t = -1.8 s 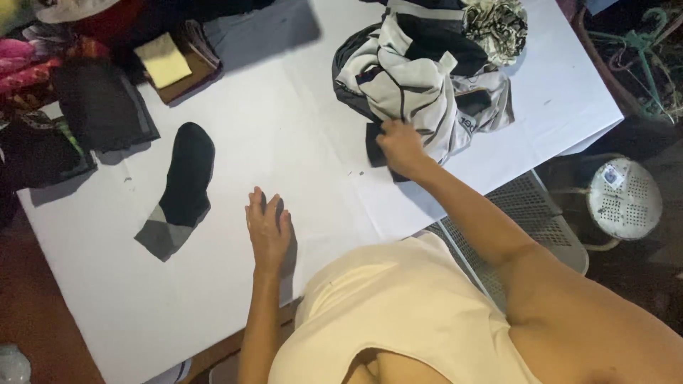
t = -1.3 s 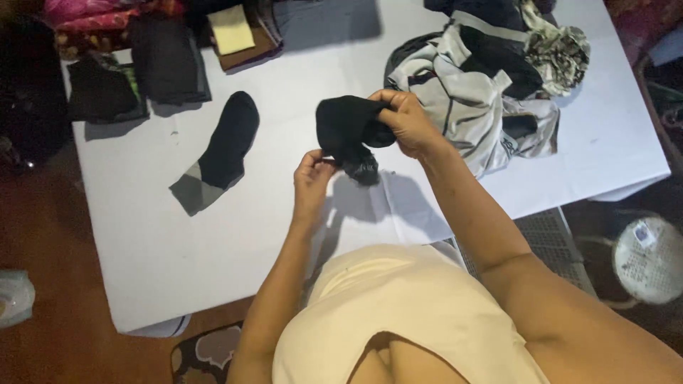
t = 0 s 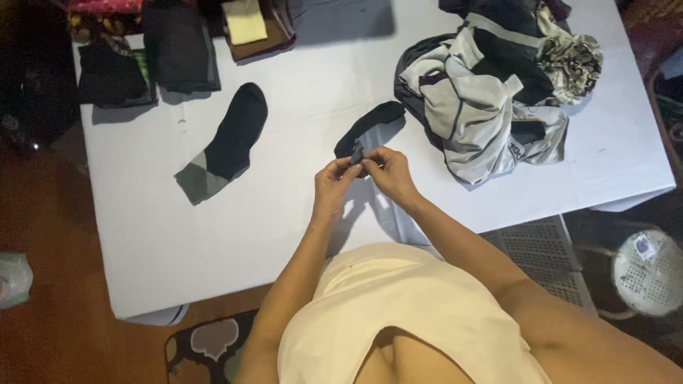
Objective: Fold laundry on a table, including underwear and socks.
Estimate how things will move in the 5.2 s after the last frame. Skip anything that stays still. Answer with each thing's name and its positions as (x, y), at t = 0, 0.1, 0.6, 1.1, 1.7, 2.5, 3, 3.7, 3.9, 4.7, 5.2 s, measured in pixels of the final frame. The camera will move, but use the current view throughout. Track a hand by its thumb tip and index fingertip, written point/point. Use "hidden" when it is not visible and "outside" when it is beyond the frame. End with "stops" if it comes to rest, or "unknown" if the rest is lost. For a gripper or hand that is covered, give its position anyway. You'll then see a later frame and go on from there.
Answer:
black sock with grey cuff: (361, 130) (360, 129) (364, 147) (349, 156) (344, 163) (343, 169) (329, 177) (322, 152) (318, 144) (318, 159) (296, 178)
left hand: (356, 166)/(358, 161) (356, 170)/(356, 163) (341, 158)/(346, 153) (333, 163)/(342, 162) (340, 178)/(343, 167) (346, 191)/(347, 172) (328, 185)/(331, 170) (309, 173)/(310, 161) (248, 176)/(249, 168) (274, 198)/(256, 181) (204, 198)/(207, 187)
right hand: (365, 162)/(363, 161) (365, 159)/(363, 161) (367, 154)/(366, 134) (365, 156)/(363, 134) (350, 151)/(354, 123) (344, 157)/(345, 121) (326, 157)/(318, 151) (353, 131)/(352, 132) (396, 96)/(398, 103) (380, 77)/(384, 86) (380, 120)/(385, 135)

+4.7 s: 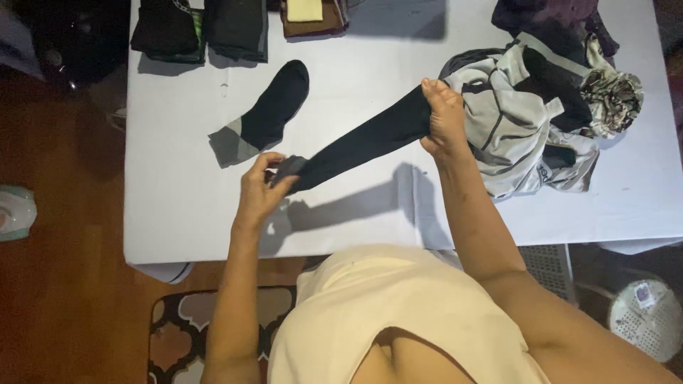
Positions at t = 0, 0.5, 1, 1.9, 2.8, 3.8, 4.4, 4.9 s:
black sock with grey cuff: (352, 147) (321, 164) (343, 178) (328, 189) (329, 203) (330, 184) (336, 169) (338, 169)
left hand: (299, 178)/(284, 159) (225, 168)/(231, 157) (293, 172)/(296, 180) (295, 200)/(279, 194) (329, 230)/(325, 221) (283, 194)/(275, 190) (341, 201)/(333, 169) (297, 178)/(291, 163)
right hand: (425, 80)/(427, 89) (410, 123)/(413, 138) (406, 144)/(407, 157) (395, 165)/(395, 157) (377, 183)/(381, 179) (381, 154)/(385, 153) (351, 182)/(346, 153) (387, 134)/(387, 127)

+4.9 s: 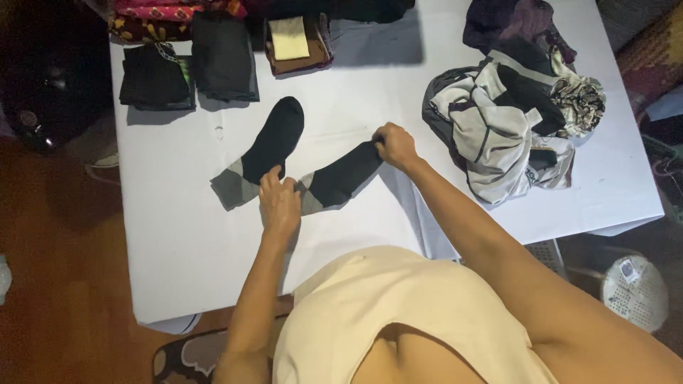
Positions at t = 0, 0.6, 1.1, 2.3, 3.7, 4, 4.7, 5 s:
black sock with grey cuff: (265, 153) (265, 153) (265, 153) (269, 148) (298, 177) (294, 181) (301, 161) (306, 162)
black sock with grey cuff: (336, 180) (332, 166) (345, 162) stops
left hand: (297, 193)/(290, 179) (324, 209)/(322, 199) (328, 186)/(316, 169) (259, 189)/(259, 183) (288, 219)/(276, 219) (279, 209)/(256, 200) (287, 162)/(275, 139) (315, 147)/(309, 138)
right hand: (377, 143)/(376, 137) (361, 172)/(357, 155) (364, 169)/(366, 145) (314, 110)/(316, 117) (290, 169)/(289, 164) (297, 148)/(304, 138) (330, 152)/(335, 141) (329, 150)/(332, 141)

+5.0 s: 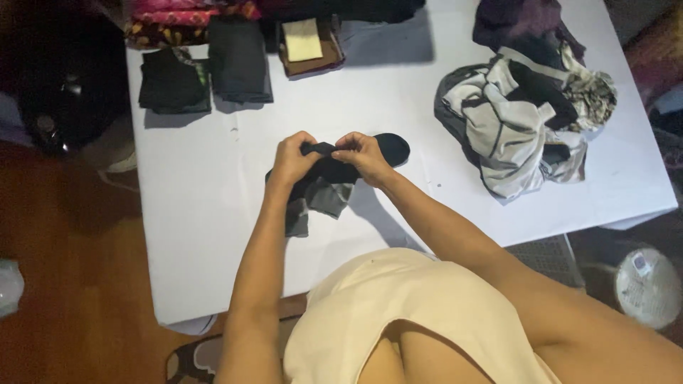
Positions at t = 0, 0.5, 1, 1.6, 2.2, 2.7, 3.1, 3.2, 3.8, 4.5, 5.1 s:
black sock with grey cuff: (312, 167) (323, 168) (316, 165) (349, 155) (356, 159) (363, 158) (358, 160) (356, 158) (353, 156) (357, 159) (338, 162)
left hand: (321, 151)/(314, 143) (325, 160)/(311, 151) (291, 165)/(285, 160) (320, 159)/(311, 143) (326, 177)/(331, 155) (332, 179)/(330, 157) (334, 184)/(328, 171) (331, 185)/(324, 172) (353, 172)/(353, 162) (349, 176)/(344, 154) (369, 169)/(367, 146)
right hand: (335, 155)/(337, 145) (352, 138)/(352, 143) (370, 142)/(372, 136) (403, 137)/(405, 132) (404, 137)/(406, 135) (411, 138)/(413, 132) (347, 154)/(342, 147) (339, 150)/(336, 147) (352, 160)/(346, 140) (396, 147)/(406, 135) (372, 148)/(388, 138)

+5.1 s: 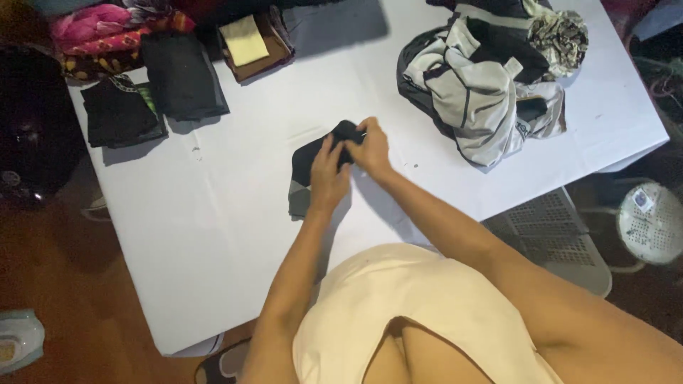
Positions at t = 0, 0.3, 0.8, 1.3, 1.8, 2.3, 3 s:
black sock with grey cuff: (316, 162) (311, 164) (303, 173) (300, 188) (304, 193) (298, 195) (177, 147)
left hand: (346, 165)/(340, 142) (305, 181)/(304, 169) (319, 185)/(310, 168) (279, 192)/(280, 178) (286, 188)/(278, 176) (298, 202)/(278, 190) (171, 156)/(161, 167)
right hand: (348, 142)/(362, 128) (324, 178)/(318, 146) (324, 181)/(309, 168) (318, 199)/(311, 181) (314, 238)/(296, 205) (304, 213)/(290, 175) (317, 186)/(318, 163)

